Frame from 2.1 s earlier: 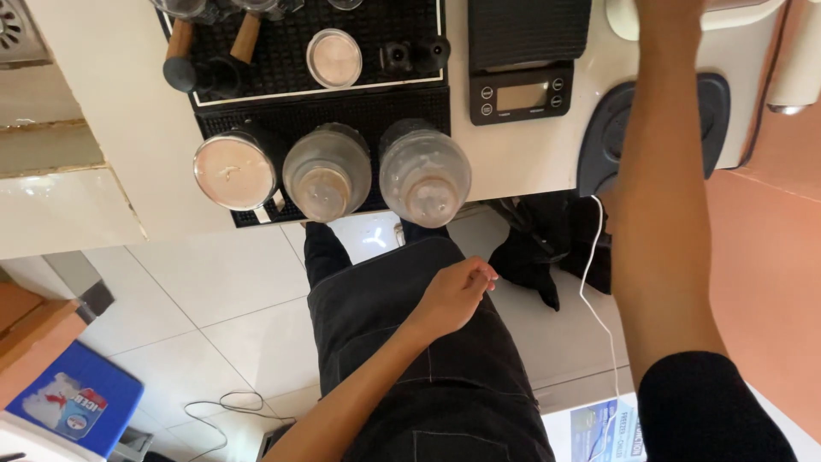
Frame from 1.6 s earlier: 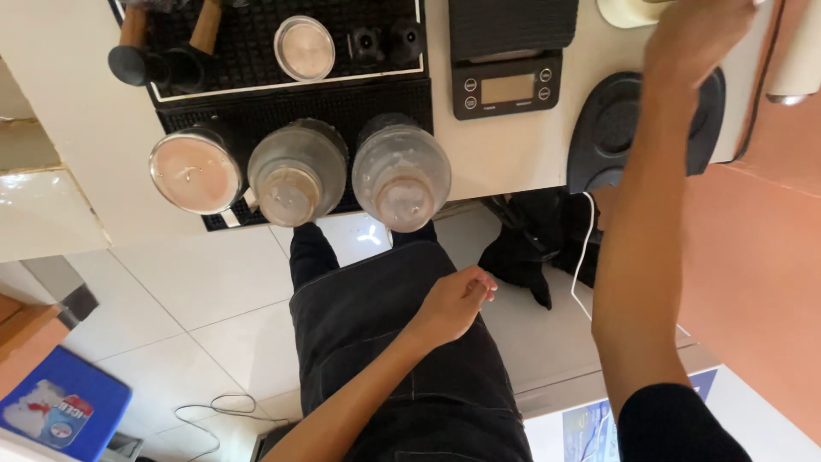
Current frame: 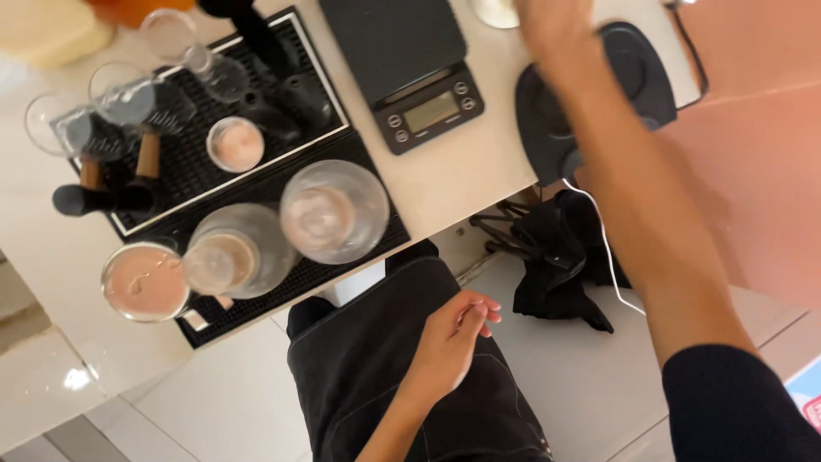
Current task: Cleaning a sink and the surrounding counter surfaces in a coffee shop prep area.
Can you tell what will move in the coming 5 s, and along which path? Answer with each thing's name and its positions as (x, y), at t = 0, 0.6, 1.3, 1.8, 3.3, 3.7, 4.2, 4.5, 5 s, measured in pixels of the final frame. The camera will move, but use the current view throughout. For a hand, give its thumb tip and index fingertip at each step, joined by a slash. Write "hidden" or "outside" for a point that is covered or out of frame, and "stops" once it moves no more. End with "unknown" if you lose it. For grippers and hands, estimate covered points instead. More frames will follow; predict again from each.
small dark gray cleaning cloth: hidden hidden hidden hidden hidden hidden hidden (586, 12) (540, 314)
left hand: (484, 305)/(499, 309) (515, 335)/(526, 342) (570, 317)/(581, 330) (560, 310)/(576, 317) (546, 317)/(562, 326) (536, 315)/(553, 319) (506, 332)/(524, 333) (510, 338)/(529, 341) (502, 367)/(518, 373)

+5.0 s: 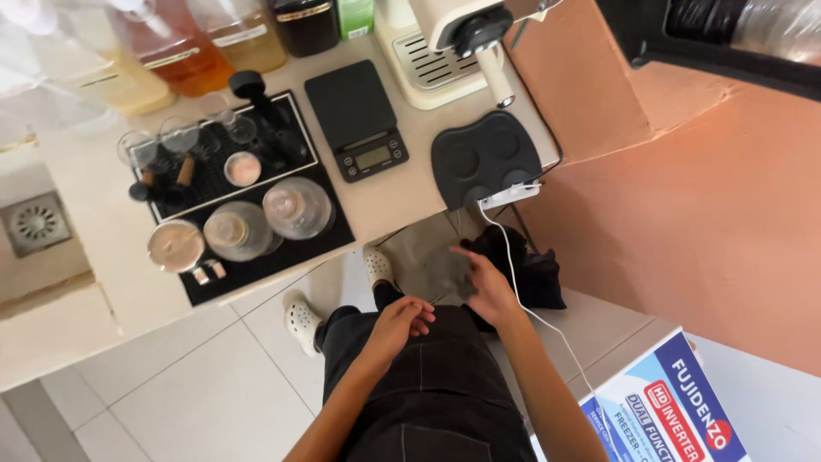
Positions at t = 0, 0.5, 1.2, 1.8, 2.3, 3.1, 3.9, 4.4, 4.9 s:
small dark gray cleaning cloth: (446, 269) (441, 313) (443, 264) (409, 104) (408, 128) (455, 237) (513, 182) (547, 150) (485, 243)
left hand: (417, 305)/(430, 312) (420, 310)/(425, 306) (405, 287)/(410, 277) (395, 290)/(406, 289) (402, 281)/(415, 281) (411, 285)/(423, 286) (397, 279)/(409, 279) (407, 276)/(420, 277) (416, 277)/(428, 281)
right hand: (468, 257)/(453, 248) (448, 310)/(441, 297) (445, 272)/(441, 250) (415, 115)/(411, 94) (415, 140)/(411, 123) (458, 223)/(447, 221) (499, 88)/(491, 88) (544, 170)/(541, 157) (491, 243)/(485, 235)

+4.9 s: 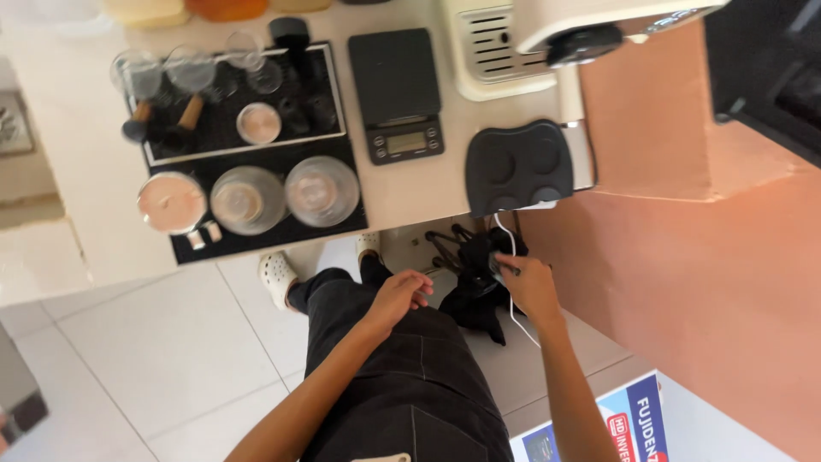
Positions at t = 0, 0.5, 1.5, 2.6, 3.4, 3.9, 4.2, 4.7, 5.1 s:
small dark gray cleaning cloth: (498, 263) (305, 302) outside outside outside outside outside outside outside
left hand: (417, 278)/(428, 284) (280, 294)/(294, 292) outside outside outside outside outside outside outside
right hand: (504, 266)/(500, 254) (297, 317)/(286, 291) outside outside outside outside outside outside outside

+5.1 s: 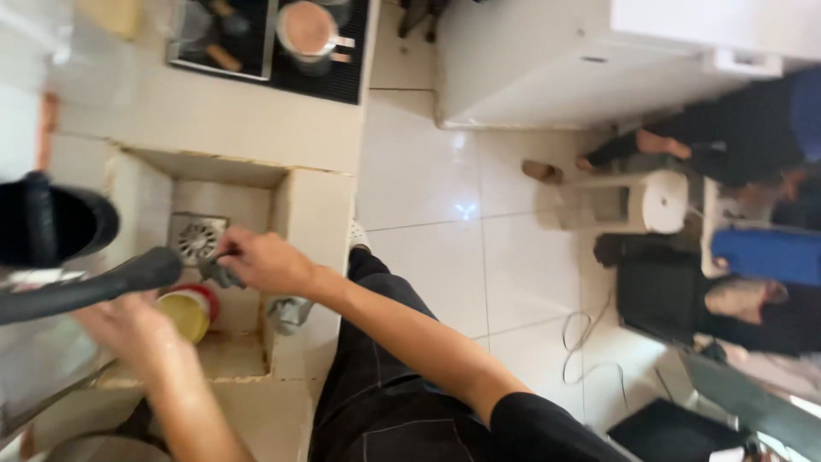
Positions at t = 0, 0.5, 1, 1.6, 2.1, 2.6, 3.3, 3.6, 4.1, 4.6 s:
small dark gray cleaning cloth: (221, 271) (243, 248) (270, 252) (342, 266) (440, 232) (432, 272) (220, 265) (173, 285) (186, 273) (169, 272)
left hand: (119, 277)/(68, 278) (250, 257)/(243, 243) (258, 260)/(255, 246) (321, 267)/(329, 245) (149, 285)/(134, 254) unknown
right hand: (223, 260)/(227, 248) (267, 244)/(263, 236) (379, 325)/(389, 288) (352, 280)/(348, 241) (451, 244)/(455, 236) (444, 265)/(447, 255) (228, 278)/(219, 254) (143, 253)/(130, 237) (136, 229)/(146, 234) (151, 229)/(163, 230)

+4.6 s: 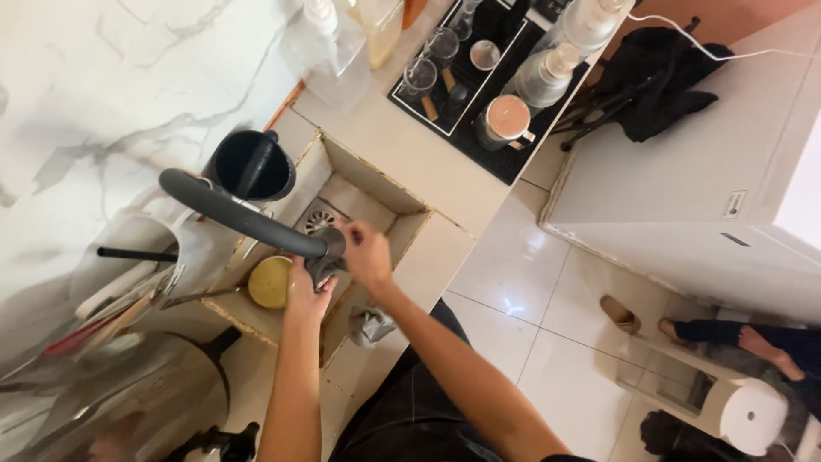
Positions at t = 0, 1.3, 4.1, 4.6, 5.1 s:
small dark gray cleaning cloth: (326, 263) (316, 264) (328, 226) (400, 246) (444, 277)
left hand: (302, 246)/(314, 247) (329, 264)/(310, 239) (301, 217)/(293, 208) (374, 245)/(368, 238) (436, 273)/(427, 272)
right hand: (341, 228)/(345, 231) (335, 264)/(329, 254) (635, 329)/(690, 299) (654, 336)/(726, 307) (633, 340)/(706, 305)

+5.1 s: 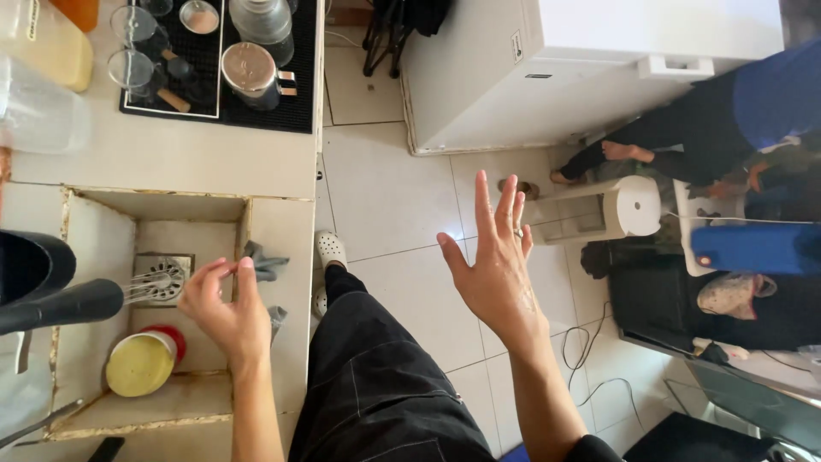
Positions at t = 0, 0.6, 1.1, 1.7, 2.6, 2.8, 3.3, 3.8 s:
small dark gray cleaning cloth: (263, 263) (248, 259) (180, 279) (185, 281) (191, 285) (187, 288) (178, 291) hidden
left hand: (250, 264)/(240, 267) (261, 263)/(253, 267) (144, 279)/(147, 276) (179, 258)/(194, 259) (131, 275)/(135, 269) (115, 278)/(110, 274) (165, 287)/(180, 282) (162, 287)/(176, 280)
right hand: (439, 240)/(482, 175) (387, 261)/(415, 189) (197, 280)/(196, 260) (159, 265)/(164, 263) (172, 261)/(179, 260) (167, 275)/(169, 289) (139, 249)/(139, 267) (114, 265)/(119, 271)

